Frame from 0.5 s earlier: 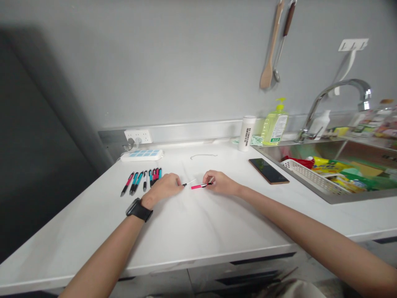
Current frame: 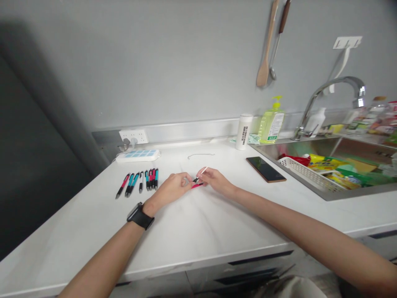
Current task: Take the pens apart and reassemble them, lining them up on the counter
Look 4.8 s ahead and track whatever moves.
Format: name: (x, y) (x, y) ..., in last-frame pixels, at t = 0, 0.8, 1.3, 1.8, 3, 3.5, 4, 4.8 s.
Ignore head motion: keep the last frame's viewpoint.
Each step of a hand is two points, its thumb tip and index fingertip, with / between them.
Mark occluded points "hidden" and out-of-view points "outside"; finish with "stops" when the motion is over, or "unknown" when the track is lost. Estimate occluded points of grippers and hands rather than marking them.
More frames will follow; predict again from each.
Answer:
black pen grip and tip: (195, 180) (182, 182) hidden hidden (182, 185) (179, 184) (179, 186) (176, 188)
white ink refill: (202, 172) (208, 168) (207, 167) (214, 181) hidden hidden hidden hidden
left hand: (192, 183)/(192, 186) (187, 182)/(184, 180) (187, 185)/(188, 186) (193, 188)/(192, 189) (180, 188)/(178, 191) (179, 186)/(175, 189) (176, 185)/(173, 193) (174, 193)/(172, 197)
right hand: (196, 175)/(199, 176) (205, 165)/(208, 168) (206, 163)/(208, 167) (211, 175)/(207, 164) (208, 180)/(204, 180) (208, 181)/(202, 181) (201, 182)/(194, 183) (190, 181)/(186, 185)

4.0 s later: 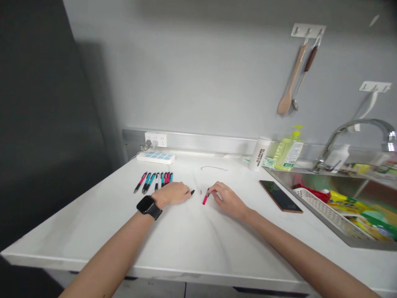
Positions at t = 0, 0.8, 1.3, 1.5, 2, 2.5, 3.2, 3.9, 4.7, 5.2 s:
black pen grip and tip: (192, 193) (189, 194) (194, 196) (199, 193) (200, 192) (200, 191) (201, 193) (200, 189) (190, 200) (192, 199)
small white pen clicker piece: (200, 192) (204, 190) (207, 189) (208, 187) (208, 187) (207, 187) (207, 187) (215, 179) (209, 186) (205, 191)
left hand: (190, 192)/(185, 199) (188, 199)/(184, 202) (191, 198)/(189, 199) (196, 195)/(194, 196) (197, 194)/(195, 194) (196, 193)/(195, 193) (196, 196)/(196, 195) (196, 192)/(195, 191) (194, 193)/(185, 200) (205, 195)/(204, 195)
right hand: (215, 194)/(208, 194) (202, 191)/(198, 194) (212, 191)/(207, 189) (214, 191)/(208, 188) (213, 191)/(208, 188) (212, 191)/(207, 188) (209, 190)/(207, 188) (221, 181)/(214, 181) (219, 190)/(215, 192) (208, 194)/(207, 191)

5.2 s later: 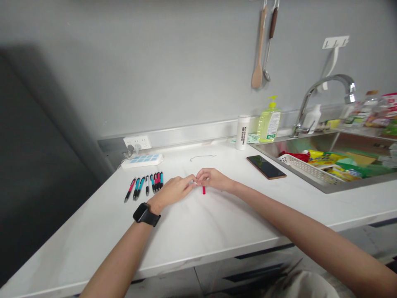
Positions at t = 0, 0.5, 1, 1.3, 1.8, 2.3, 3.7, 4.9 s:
pink pen barrel: (204, 189) (201, 188) (200, 174) (200, 175) (197, 178) (199, 176) (203, 187) (203, 187)
black pen grip and tip: (183, 192) (184, 191) (184, 191) (184, 191) (184, 191) (184, 191) (186, 184) (192, 177)
small white pen clicker piece: (195, 181) (185, 178) (187, 174) (188, 175) (189, 169) hidden hidden hidden
left hand: (194, 185)/(195, 185) (193, 180)/(189, 181) (191, 176)/(188, 177) (192, 175)/(190, 177) (189, 170)/(189, 171) (184, 176)/(184, 177) (186, 188)/(185, 191) (195, 183)/(193, 180)
right hand: (198, 183)/(197, 181) (203, 186)/(200, 189) (205, 175)/(199, 175) (204, 176)/(198, 176) (197, 179)/(194, 176) (201, 176)/(197, 171) (214, 180)/(214, 181) (205, 159)/(206, 159)

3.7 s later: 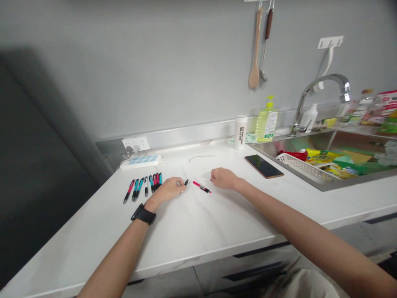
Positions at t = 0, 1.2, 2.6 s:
pink pen barrel: (202, 187) (202, 187) (201, 174)
black pen grip and tip: (185, 185) (190, 177) (178, 181)
white ink refill: hidden (202, 162) (186, 175)
left hand: (184, 188)/(183, 191) (193, 183)/(192, 181) (177, 185)/(181, 185)
right hand: (213, 180)/(213, 181) (203, 160)/(204, 160) (205, 175)/(201, 175)

